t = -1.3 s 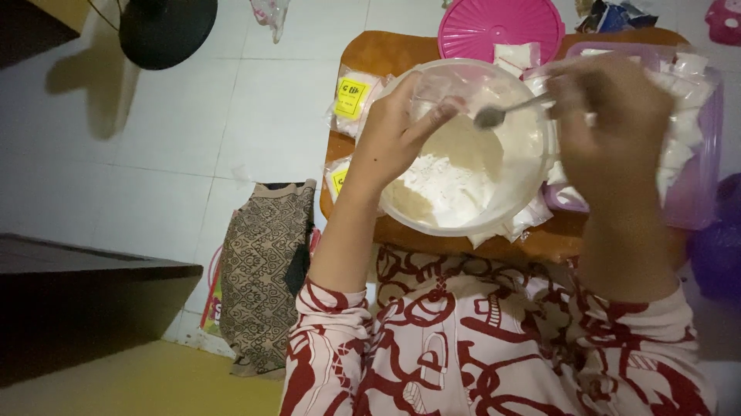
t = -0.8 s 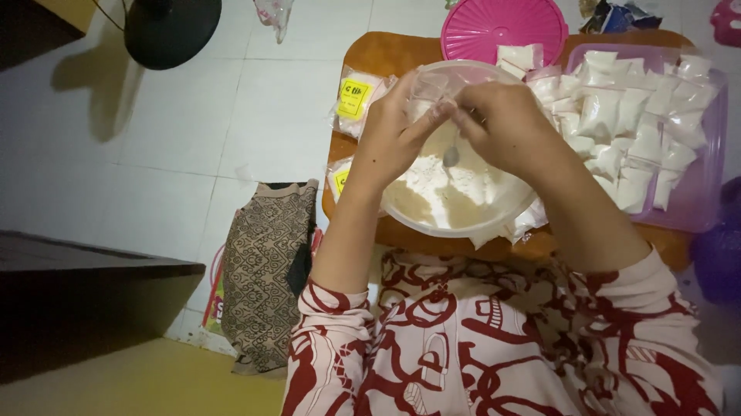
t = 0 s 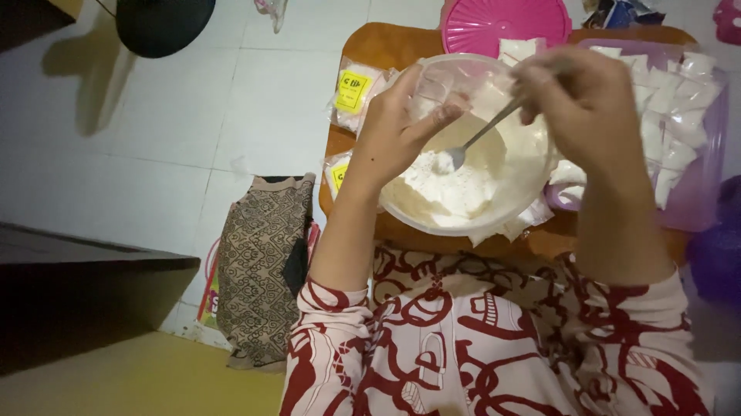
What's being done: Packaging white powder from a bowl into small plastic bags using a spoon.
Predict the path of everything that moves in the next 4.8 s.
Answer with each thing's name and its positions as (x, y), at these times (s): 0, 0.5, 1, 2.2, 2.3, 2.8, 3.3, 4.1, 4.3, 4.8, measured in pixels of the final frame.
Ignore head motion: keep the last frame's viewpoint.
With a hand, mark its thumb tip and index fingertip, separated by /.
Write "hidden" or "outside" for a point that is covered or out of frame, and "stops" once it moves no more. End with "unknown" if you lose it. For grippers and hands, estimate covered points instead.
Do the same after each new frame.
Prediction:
long metal spoon: (496, 120) (576, 90) (603, 80) (502, 126) (502, 128) (539, 120) (567, 118) (446, 181) (465, 161) (557, 106)
small clear plastic bag: (432, 94) (444, 105) (448, 110) (447, 121) (447, 116) (444, 105) (417, 86) (403, 81) (404, 79) (416, 87)
left hand: (462, 109)/(446, 73) (466, 127)/(448, 100) (469, 136)/(449, 93) (470, 158)/(464, 102) (472, 148)/(459, 101) (464, 127)/(461, 98) (444, 92)/(429, 66) (426, 83)/(421, 68) (430, 85)/(421, 64) (443, 93)/(434, 74)
right hand: (528, 72)/(516, 71) (654, 44)/(646, 48) (707, 39)/(707, 33) (530, 118)/(531, 114) (531, 129)/(533, 130) (625, 157)/(600, 153) (672, 93)/(657, 98) (443, 162)/(441, 166) (477, 122)/(470, 127) (637, 57)/(622, 67)

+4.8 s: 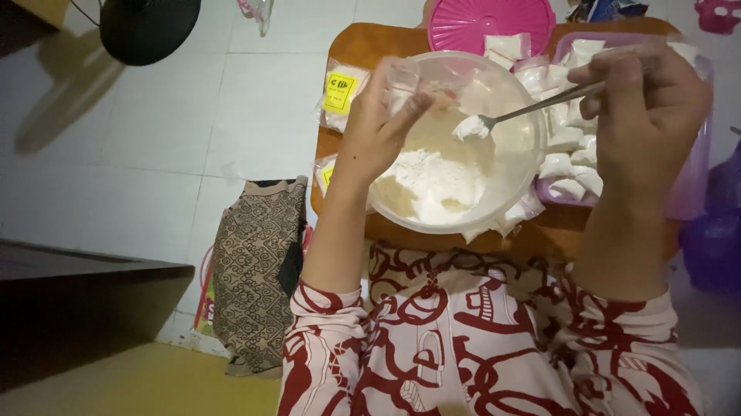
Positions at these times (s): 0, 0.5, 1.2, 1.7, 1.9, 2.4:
long metal spoon: (542, 104) (562, 90) (570, 85) (573, 82) (541, 93) (490, 128)
small clear plastic bag: (402, 88) (429, 103) (432, 107) (438, 121) (436, 122) (435, 109)
left hand: (427, 93)/(420, 75) (453, 122)/(440, 85) (456, 135)/(439, 100) (456, 152)/(448, 102) (457, 153)/(450, 99) (457, 139)/(445, 100)
right hand: (619, 54)/(604, 64) (632, 48)/(621, 56) (654, 35)/(638, 43) (683, 33)/(666, 38) (636, 46)/(619, 53) (537, 133)/(531, 134)

